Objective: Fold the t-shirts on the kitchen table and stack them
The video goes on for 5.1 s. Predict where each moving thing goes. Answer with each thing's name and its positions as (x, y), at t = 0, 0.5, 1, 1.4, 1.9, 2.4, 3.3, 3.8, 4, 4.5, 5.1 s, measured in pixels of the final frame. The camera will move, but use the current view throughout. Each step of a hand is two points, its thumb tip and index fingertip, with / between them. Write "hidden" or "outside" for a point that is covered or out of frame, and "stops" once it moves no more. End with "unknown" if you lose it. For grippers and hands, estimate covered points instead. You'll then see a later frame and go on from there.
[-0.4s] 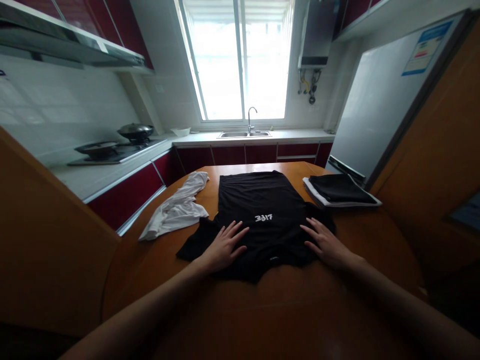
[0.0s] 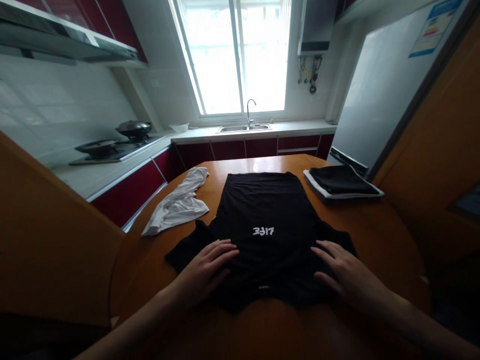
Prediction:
black t-shirt with white LIFE print: (263, 230) (265, 232) (266, 236) (261, 242) (261, 243) (261, 247) (261, 257) (261, 251) (260, 249) (260, 247) (260, 245)
left hand: (230, 276)/(242, 258) (230, 303)/(233, 308) (220, 251)/(225, 235) (206, 260)/(210, 239) (204, 262)/(210, 242) (221, 255)/(226, 235) (229, 185)/(224, 184) (225, 178)/(220, 179) (226, 177)/(221, 179) (224, 176)/(220, 175) (225, 177)/(221, 172)
right hand: (320, 280)/(310, 258) (314, 293)/(311, 303) (328, 259)/(322, 242) (352, 241)/(346, 231) (374, 252)/(378, 249) (327, 273)/(317, 248) (287, 182)/(287, 180) (291, 167)/(293, 168) (290, 167)/(292, 167) (287, 169)/(291, 169) (287, 171)/(289, 170)

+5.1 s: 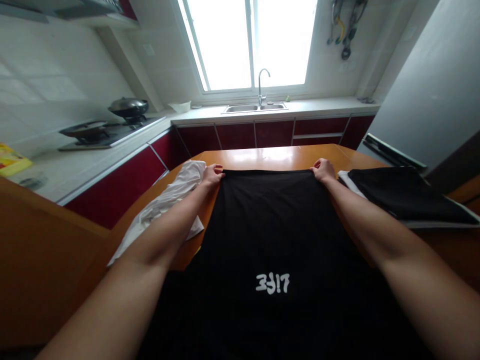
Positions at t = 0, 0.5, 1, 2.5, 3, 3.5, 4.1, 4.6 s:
crumpled white t-shirt: (165, 205) (165, 205) (165, 205) (156, 209) (150, 214) stops
left hand: (228, 174)/(224, 167) (226, 186)/(224, 177) (224, 185)/(220, 181) (182, 219)/(184, 211) (227, 178)/(222, 177) unknown
right hand: (312, 168)/(314, 167) (299, 173)/(303, 168) (300, 170)/(303, 164) (371, 280)/(363, 257) (388, 278)/(383, 260) (388, 277)/(388, 272) (305, 172)/(304, 167) (304, 165)/(306, 158)

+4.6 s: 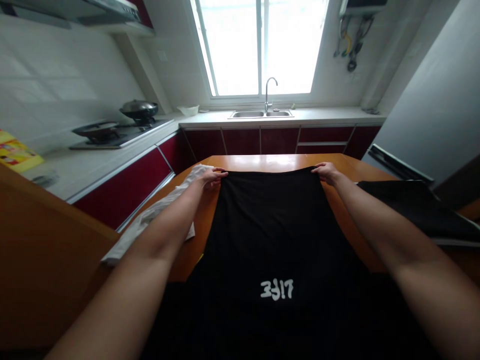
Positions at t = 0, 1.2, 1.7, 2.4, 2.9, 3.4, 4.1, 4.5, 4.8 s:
black t-shirt with white LIFE print: (275, 268) (274, 263) (274, 264) (276, 274) (274, 271) (276, 274) (280, 285) (282, 298) (287, 300)
left hand: (231, 174)/(225, 172) (234, 199)/(230, 188) (238, 223)/(233, 206) (244, 234)/(242, 217) (264, 200)/(259, 189) (277, 197)/(273, 186) outside outside outside/(298, 319)
right hand: (311, 174)/(313, 167) (285, 186)/(287, 179) (305, 222)/(302, 208) (356, 298)/(351, 268) (357, 301)/(352, 272) (360, 303)/(356, 272) outside outside outside/(302, 314)

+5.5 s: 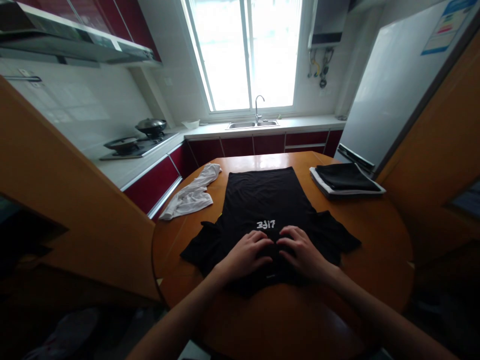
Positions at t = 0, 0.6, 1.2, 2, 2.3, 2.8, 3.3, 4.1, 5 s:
left hand: (271, 263)/(274, 247) (265, 296)/(266, 300) (247, 260)/(251, 240) (324, 238)/(322, 220) (320, 230)/(319, 213) (302, 207)/(306, 204) unknown
right hand: (282, 254)/(277, 245) (295, 289)/(293, 293) (315, 244)/(315, 230) (344, 230)/(345, 232) (344, 225)/(345, 224) (354, 251)/(359, 257) (346, 263)/(353, 261) (336, 265)/(348, 255) (340, 239)/(340, 232)

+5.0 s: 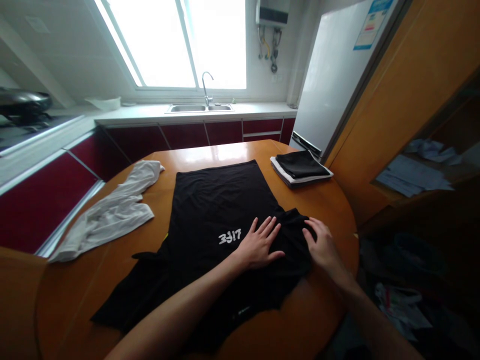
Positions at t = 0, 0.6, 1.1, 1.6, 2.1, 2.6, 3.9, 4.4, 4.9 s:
left hand: (284, 254)/(282, 225) (290, 264)/(288, 229) (272, 218)/(278, 215) (269, 228)/(274, 217) (273, 228)/(272, 212) (267, 230)/(273, 212) (277, 236)/(277, 220) (271, 231)/(277, 217) (273, 233)/(278, 220)
right hand: (304, 230)/(303, 222) (312, 226)/(314, 225) (293, 219)/(291, 213) (281, 212)/(277, 211) (280, 208)/(280, 213) (277, 206)/(281, 211) (277, 205)/(278, 205) (289, 221)/(276, 212) (300, 278)/(294, 247)

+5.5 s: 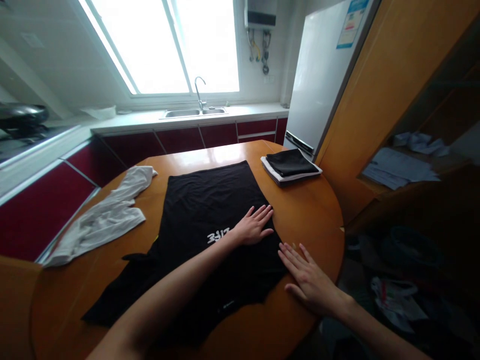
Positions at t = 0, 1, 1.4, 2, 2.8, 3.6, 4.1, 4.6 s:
left hand: (274, 231)/(275, 212) (223, 233)/(223, 220) (215, 232)/(218, 220) (213, 231)/(219, 221) (137, 243)/(140, 231) (99, 308)/(93, 317) (139, 250)/(146, 244) (156, 250)/(158, 250)

